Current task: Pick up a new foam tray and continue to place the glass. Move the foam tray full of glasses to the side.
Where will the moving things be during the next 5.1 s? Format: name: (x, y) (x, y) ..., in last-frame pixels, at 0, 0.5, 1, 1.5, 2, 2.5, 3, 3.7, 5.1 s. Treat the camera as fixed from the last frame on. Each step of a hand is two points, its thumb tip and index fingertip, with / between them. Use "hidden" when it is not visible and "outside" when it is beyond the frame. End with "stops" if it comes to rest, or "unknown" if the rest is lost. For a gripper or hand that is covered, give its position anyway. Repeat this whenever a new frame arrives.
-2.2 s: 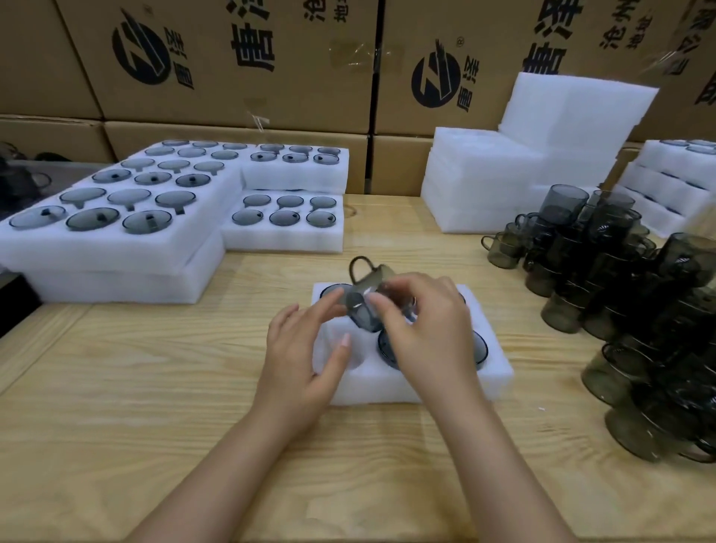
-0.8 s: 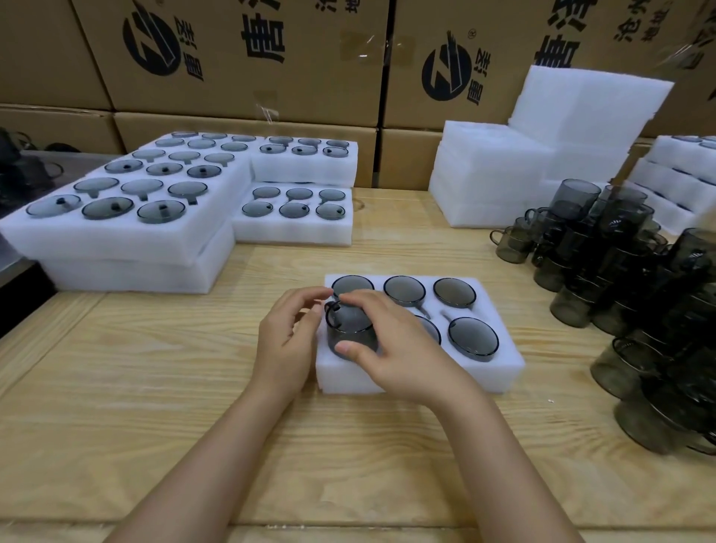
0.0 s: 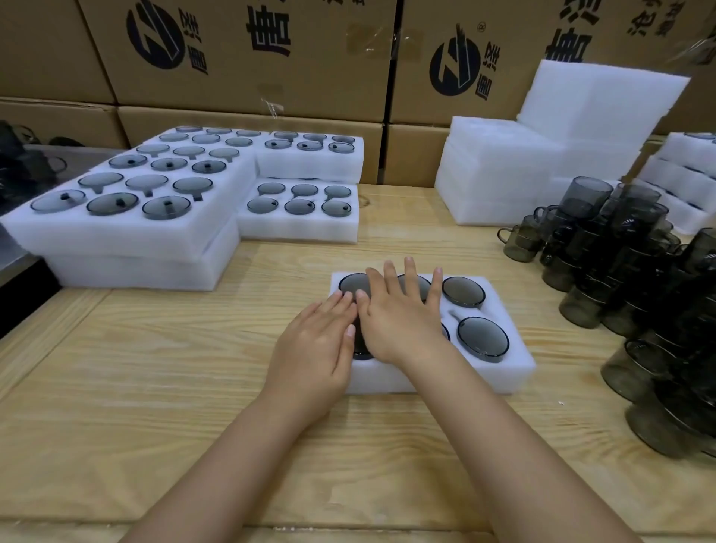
white foam tray: (428, 333) (428, 333) (428, 333) (422, 332) (371, 263) (308, 161) (297, 177) stops
smoky glass mug: (360, 343) (362, 336) (362, 336) (360, 333) (307, 265) (265, 146) (255, 170) stops
white foam tray: (501, 146) (501, 146) (501, 146) (501, 146) (501, 146) (501, 146) (501, 146) (501, 146) (406, 283)
left hand: (347, 327)/(355, 303) (343, 320)/(337, 277) (384, 347)/(396, 323) (348, 318)/(337, 309) (240, 270)/(292, 273) (299, 296)/(314, 298) (301, 289)/(318, 295) (300, 301)/(319, 299) (269, 289)/(290, 282)
right hand: (365, 288)/(372, 261) (379, 297)/(378, 257) (433, 315)/(438, 285) (499, 301)/(471, 329) (455, 273)/(433, 262) (363, 163)/(355, 170) (319, 200)/(353, 165) (412, 146)/(446, 126) (490, 348)/(480, 331)

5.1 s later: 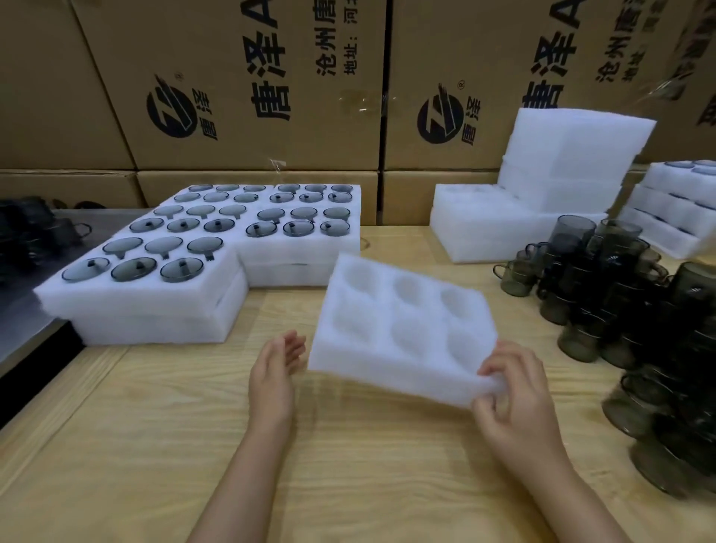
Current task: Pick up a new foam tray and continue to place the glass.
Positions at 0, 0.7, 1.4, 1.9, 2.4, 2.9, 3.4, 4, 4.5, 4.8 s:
white foam tray: (405, 328) (407, 400) (410, 404) (443, 415) stops
smoky glass mug: hidden (712, 418) (635, 378) (587, 354) (488, 352) (479, 351) (483, 354) stops
left hand: (276, 340)/(296, 332) (335, 368)/(328, 331) (337, 368)/(329, 331) (349, 369)/(352, 338) (360, 378)/(357, 338) (356, 380)/(355, 339) (357, 380)/(356, 340) (409, 340)/(412, 302) (468, 384)/(464, 341) (465, 372)/(469, 349)
right hand: (486, 392)/(476, 375) (496, 367)/(490, 377) unknown

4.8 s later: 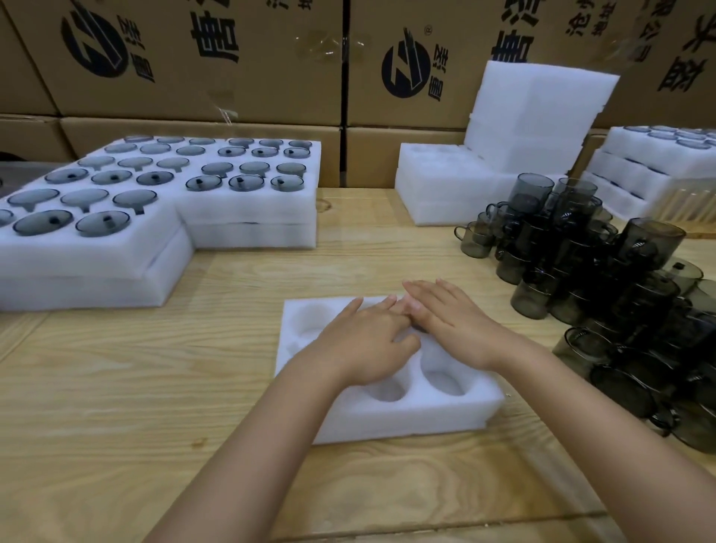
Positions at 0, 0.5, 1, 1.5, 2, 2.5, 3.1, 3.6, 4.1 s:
smoky glass mug: (533, 298) (526, 297) (478, 301) (482, 309) (378, 285) (377, 309) (379, 311) stops
smoky glass mug: hidden hidden hidden hidden hidden (566, 355) (566, 355) (566, 355) (543, 386)
left hand: (415, 328)/(422, 307) (330, 284)/(336, 265) (310, 305)/(323, 283) (315, 313)/(326, 284) (315, 320)/(327, 285) (308, 326)/(328, 289) (314, 319)/(328, 287) stops
right hand: (411, 301)/(401, 280) (514, 291)/(522, 304) (472, 308)/(474, 294) (451, 299)/(487, 298) (355, 250)/(385, 257) (346, 303)/(377, 288) (347, 303)/(352, 279) (541, 345)/(571, 328) (546, 408)/(543, 381)

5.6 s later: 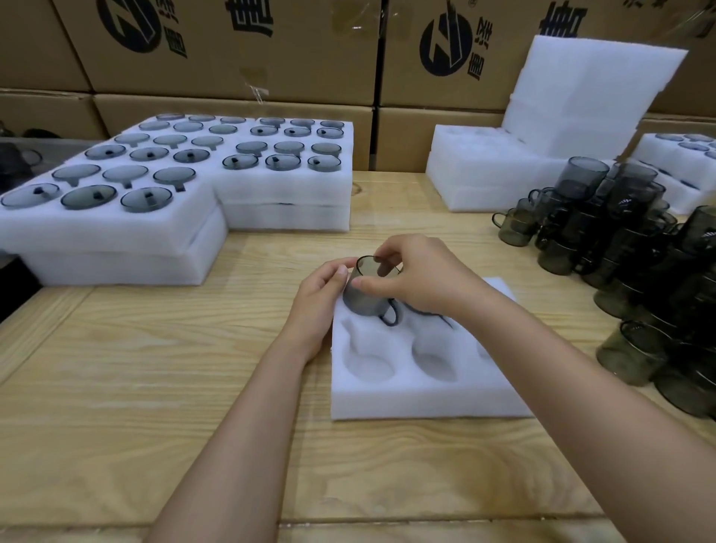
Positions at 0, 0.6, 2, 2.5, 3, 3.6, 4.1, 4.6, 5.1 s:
smoky glass mug: (631, 353) (631, 353) (571, 350) (607, 341) (519, 342) (512, 344) (510, 355) (503, 350) (495, 345)
left hand: (345, 268)/(361, 261) (354, 282)/(368, 269) (350, 283)/(359, 265) (349, 283)/(360, 265) (349, 282)/(359, 264) (350, 270)/(367, 248) (508, 404)/(480, 344) (502, 425)/(492, 364) (469, 391)/(501, 353)
right hand: (350, 279)/(370, 256) (345, 266)/(370, 286) (549, 386)/(572, 366) (570, 341)/(624, 301) (493, 357)/(512, 306) (487, 364)/(498, 302) (492, 301)/(482, 278) (509, 312)/(505, 282) (654, 372)/(706, 361)

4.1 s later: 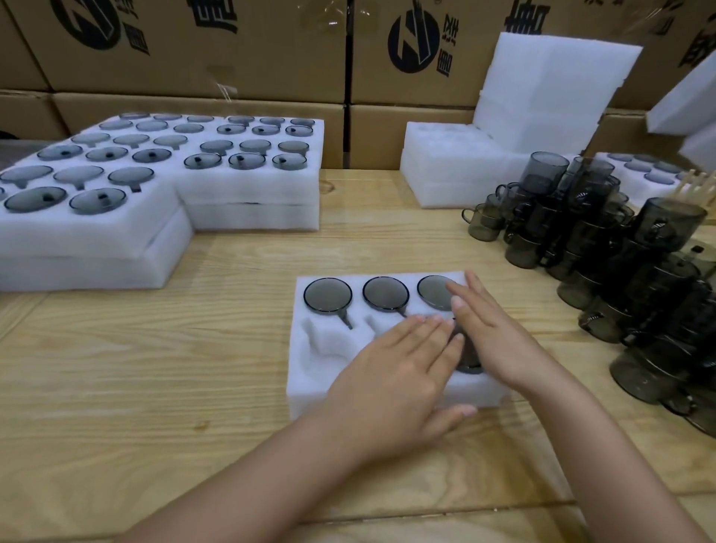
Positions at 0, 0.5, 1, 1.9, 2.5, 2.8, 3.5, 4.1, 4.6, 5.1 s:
white foam tray: (396, 346) (395, 345) (389, 336) (367, 319) stops
smoky glass mug: (440, 292) (440, 292) (436, 290) (414, 275) stops
smoky glass mug: (385, 294) (386, 294) (381, 289) (361, 274) stops
smoky glass mug: (328, 296) (328, 296) (324, 289) (307, 273) stops
smoky glass mug: (468, 349) (463, 345) (454, 340) (428, 323) (419, 318) stops
smoky glass mug: (646, 371) (646, 371) (649, 374) (522, 336) (362, 307) (369, 311) (364, 312) (368, 316) (367, 323) (365, 323)
left hand: (462, 398)/(440, 340) (462, 419)/(453, 359) (430, 387)/(461, 347) (437, 354)/(430, 310) (356, 310)/(357, 266) (371, 323)/(360, 274) (378, 349)/(355, 274) (348, 305)/(347, 296) (351, 317)/(351, 275) (370, 335)/(354, 315)
right hand: (451, 296)/(444, 273) (469, 306)/(467, 277) (607, 361)/(656, 348) (506, 343)/(527, 347) (368, 321)/(349, 260) (370, 329)/(347, 271) (341, 325)/(333, 278) (397, 260)/(380, 234) (360, 278)/(367, 249) (354, 272)/(366, 251)

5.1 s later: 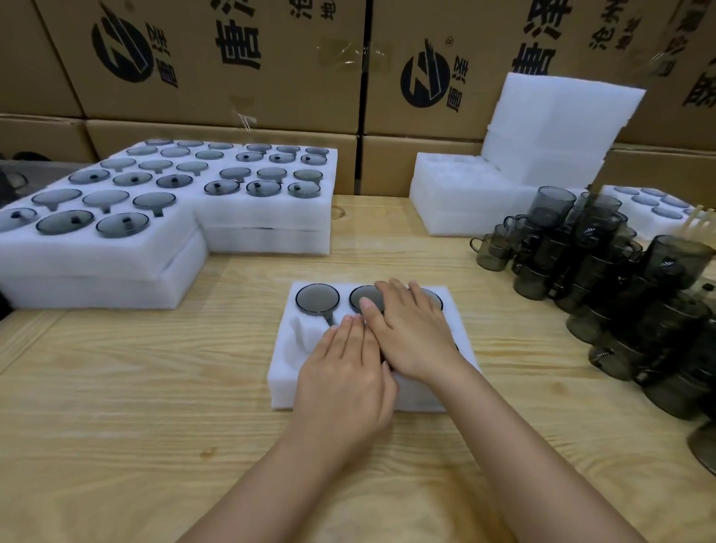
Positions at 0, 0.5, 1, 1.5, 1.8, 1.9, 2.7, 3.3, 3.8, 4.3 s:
smoky glass mug: (552, 207) (536, 200) (522, 194) (345, 250) (293, 276) (296, 283) (296, 336) (298, 341) (303, 349) (302, 350)
left hand: (379, 365)/(363, 343) (448, 400)/(448, 426) (447, 405)/(443, 418) (327, 307)/(321, 260) (318, 301)/(283, 241) (326, 308)/(287, 242) (280, 322)/(295, 299) (290, 335)/(300, 313) (296, 325)/(302, 278) (299, 328)/(303, 283)
right hand: (364, 301)/(376, 279) (535, 196)/(560, 183) (542, 197)/(536, 196) (366, 257)/(360, 259) (309, 286)/(306, 249) (280, 296)/(299, 235) (301, 353)/(285, 301) (286, 370)/(275, 322) (312, 310)/(318, 279) (300, 313)/(308, 273)

